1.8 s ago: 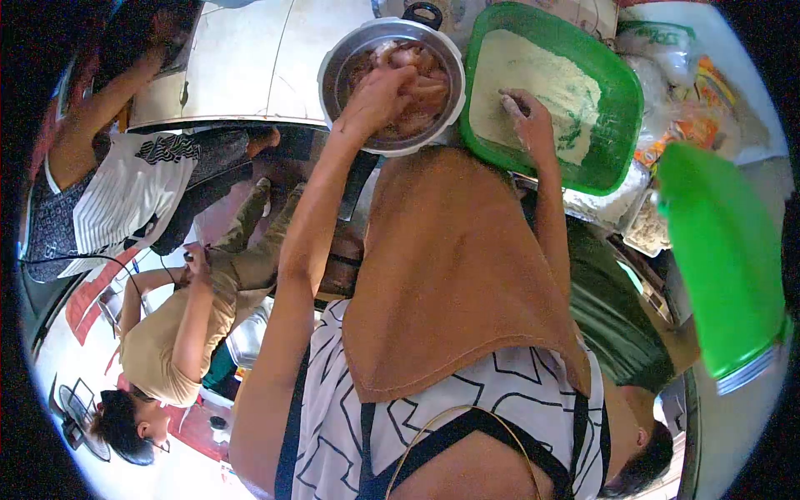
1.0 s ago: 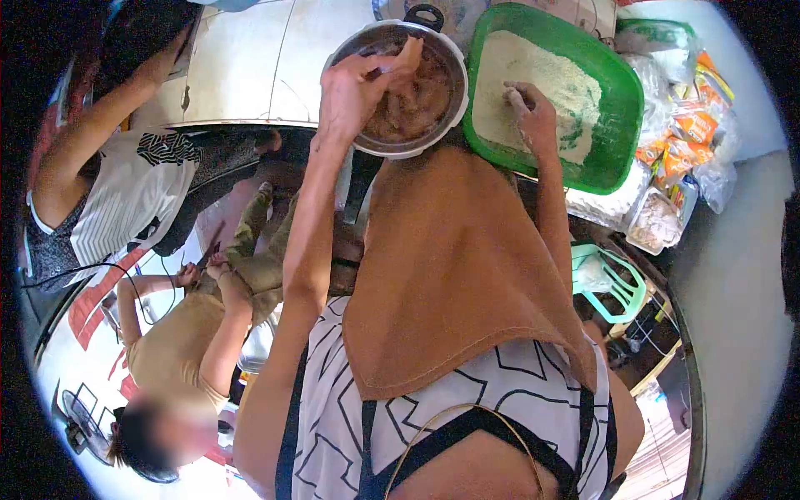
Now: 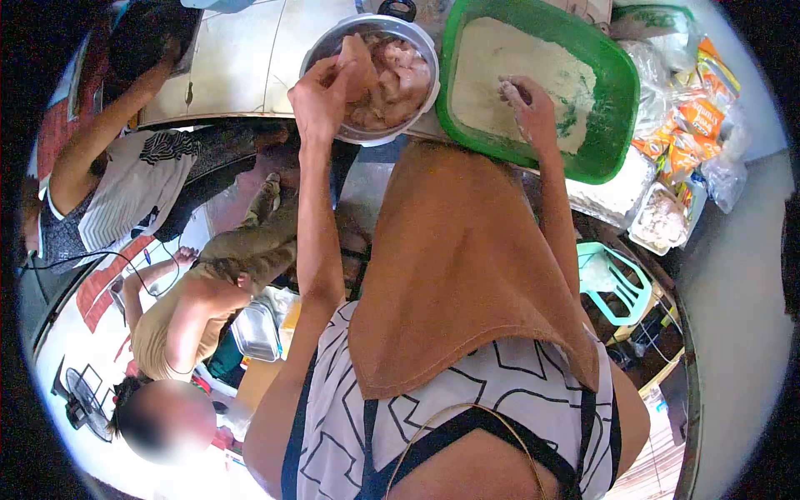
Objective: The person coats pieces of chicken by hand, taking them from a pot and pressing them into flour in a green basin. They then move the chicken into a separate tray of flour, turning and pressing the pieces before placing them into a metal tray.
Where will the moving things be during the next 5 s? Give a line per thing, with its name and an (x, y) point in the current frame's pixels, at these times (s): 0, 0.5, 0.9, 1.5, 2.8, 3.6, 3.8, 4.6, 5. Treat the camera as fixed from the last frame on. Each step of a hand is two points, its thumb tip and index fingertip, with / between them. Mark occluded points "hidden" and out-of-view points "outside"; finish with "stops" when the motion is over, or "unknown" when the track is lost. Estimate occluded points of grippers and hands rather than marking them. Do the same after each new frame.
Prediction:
raw chicken piece: (356, 67) (346, 75) (367, 72) (377, 87) (367, 78) (342, 60) (338, 57) (357, 51) (363, 53)
left hand: (352, 67)/(338, 60) (339, 70)/(331, 66) (381, 93)/(371, 84) (392, 90)/(381, 86) (359, 79)/(356, 74) (323, 57)/(323, 36) (325, 56)/(316, 44) (330, 38)/(332, 23) (331, 33)/(328, 16)
right hand: (507, 86)/(502, 81) (502, 86)/(500, 82) (503, 86)/(499, 82) (501, 87)/(497, 82) (503, 85)/(499, 80) (498, 66)/(493, 57) (508, 66)/(503, 57) (603, 129)/(601, 122) (631, 151)/(627, 142)

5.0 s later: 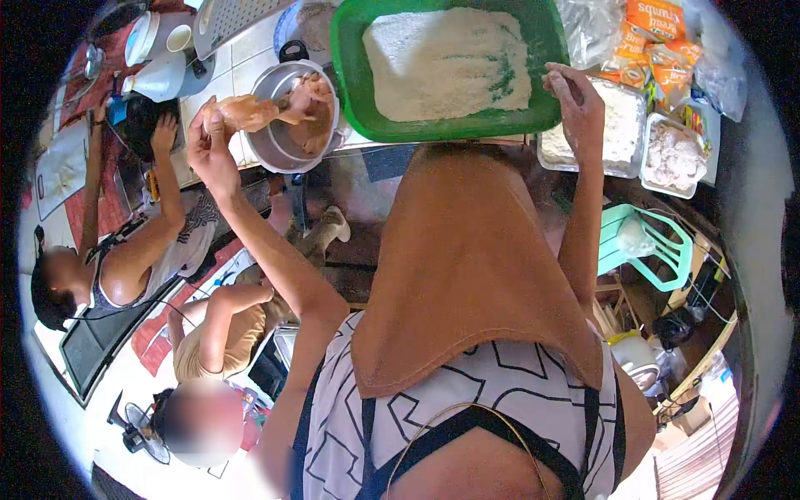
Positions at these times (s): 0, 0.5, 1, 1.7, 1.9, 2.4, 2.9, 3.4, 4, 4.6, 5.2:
raw chicken piece: (248, 112) (253, 113) (238, 114) (694, 136) (710, 190) (653, 162) (623, 156) (623, 139) (651, 149) (612, 116) (600, 123)
left hand: (215, 114)/(213, 101) (211, 115)/(209, 101) (165, 123)/(156, 101) (735, 103)/(740, 73) (683, 139)/(689, 131) (622, 137)/(621, 133) (592, 132)/(589, 129) (609, 121)/(606, 120) (636, 120)/(638, 116) (609, 142)/(611, 142) (581, 138)/(584, 136)
right hand: (555, 75)/(551, 68) (599, 101)/(595, 91) (620, 156)/(618, 149) (614, 185)/(610, 179) (618, 197)/(614, 191) (615, 210)/(611, 206) (611, 207)/(608, 200) (610, 215)/(607, 209) (615, 190)/(616, 186) (620, 127)/(617, 121) (598, 124)/(596, 119)

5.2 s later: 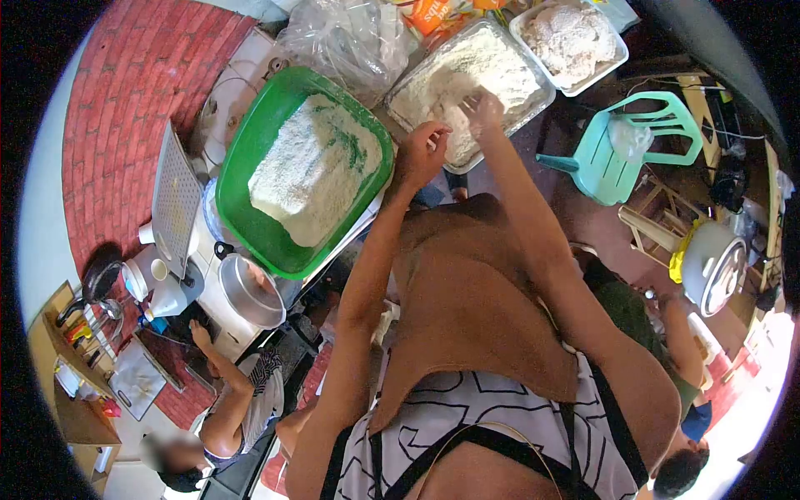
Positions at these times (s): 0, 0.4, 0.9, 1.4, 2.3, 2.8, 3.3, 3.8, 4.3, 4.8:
raw chicken piece: (458, 97) (452, 104) (450, 112) hidden hidden hidden hidden hidden (447, 100) (449, 98)
left hand: (445, 135)/(447, 129) (434, 146)/(436, 137) (434, 143)/(435, 131) (443, 165)/(444, 150) (442, 178)/(446, 168) (428, 190)/(433, 183) (409, 205)/(413, 196) (362, 217)/(387, 196) (371, 251)/(368, 201) (383, 257)/(373, 231)
right hand: (476, 90)/(473, 86) (436, 142)/(444, 122) (453, 118)/(453, 101) (419, 121)/(406, 93) (452, 67)/(444, 49) (470, 79)/(464, 64) (451, 138)/(442, 124) (441, 140)/(453, 117) (453, 112)/(445, 90) (465, 98)/(447, 74)

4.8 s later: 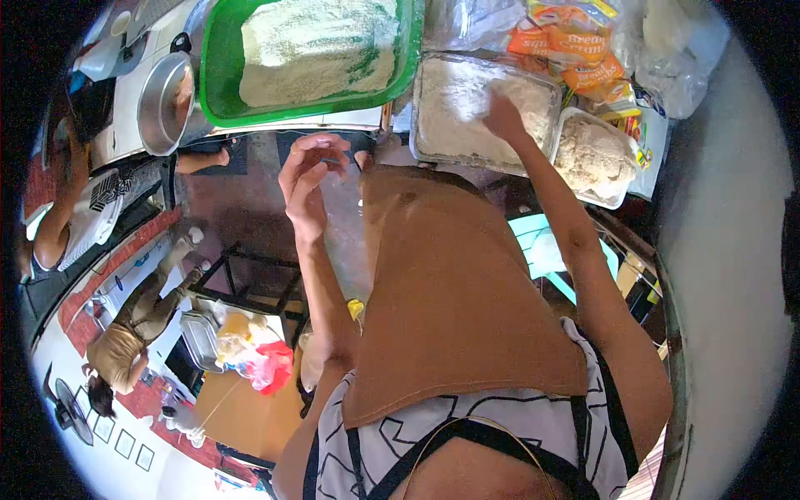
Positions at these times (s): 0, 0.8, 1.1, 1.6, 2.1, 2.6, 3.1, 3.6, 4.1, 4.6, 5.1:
raw chicken piece: (475, 102) (482, 111) (489, 111) (501, 109) (513, 108) (472, 111) (477, 107) (483, 102) (481, 99) (478, 96) (475, 93)
left hand: (317, 167)/(328, 138) (347, 146)/(358, 121) (343, 150)/(352, 127) (349, 149)/(360, 124) (360, 146)/(372, 123) (364, 148)/(375, 125) (370, 144)/(382, 123) (375, 147)/(387, 124) stops
right hand: (479, 114)/(487, 87) (482, 120)/(488, 97) (489, 134)/(500, 118) (457, 135)/(484, 115) (503, 116)/(511, 96) (472, 118)/(471, 96) (497, 108)/(504, 94) (489, 102)/(490, 86) (489, 134)/(512, 117) (453, 130)/(464, 110) (476, 96)/(481, 75)

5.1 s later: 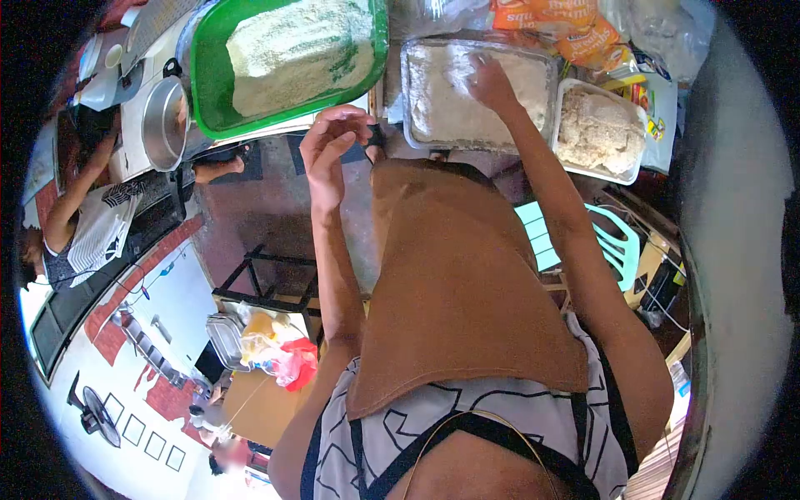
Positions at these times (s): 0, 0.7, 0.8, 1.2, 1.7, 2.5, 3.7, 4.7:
raw chicken piece: (465, 75) (500, 83) (505, 85) (504, 87) (520, 99) (533, 96) (557, 92) (234, 13)
left hand: (348, 135)/(357, 111) (349, 132)/(359, 110) (352, 131)/(362, 108) (354, 129)/(363, 107) (355, 132)/(365, 111) (339, 132)/(349, 111) (288, 120)/(305, 97) (159, 176)/(166, 153)
right hand: (466, 77)/(468, 56) (490, 86)/(495, 77) (497, 87)/(501, 77) (503, 91)/(511, 79) (510, 98)/(517, 87) (527, 91)/(534, 79) (552, 88)/(556, 78) outside

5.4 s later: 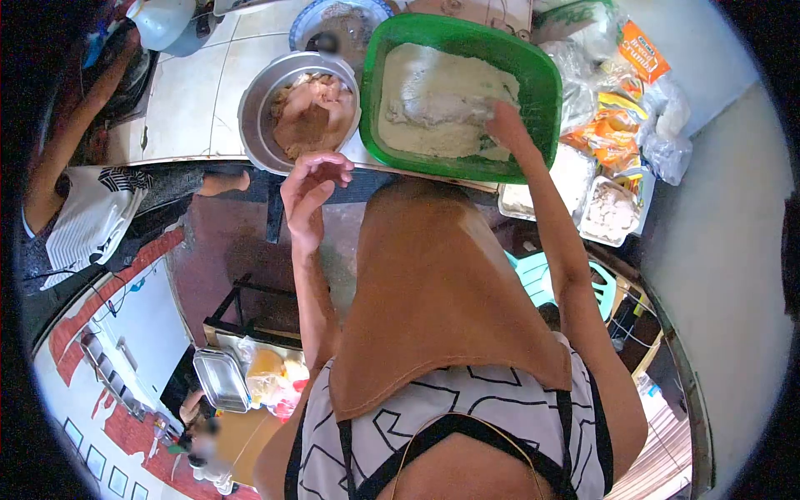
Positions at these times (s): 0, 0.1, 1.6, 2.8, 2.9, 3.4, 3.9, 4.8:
raw chicken piece: (445, 110) (445, 109) (390, 81) (414, 98) (414, 92) (458, 90) (450, 88) (444, 67)
left hand: (329, 184)/(338, 156) (330, 181)/(340, 154) (373, 150)/(383, 120) (371, 125)/(399, 110) (395, 135)/(416, 124) (418, 138)/(431, 130) (415, 133)/(420, 126) (404, 130)/(413, 124)
right hand: (478, 118)/(482, 101) (484, 124)/(490, 110) (382, 85)/(387, 72) (400, 111)/(399, 94) (407, 91)/(416, 79) (444, 93)/(448, 79) (435, 84)/(453, 73) (430, 55)/(430, 70)

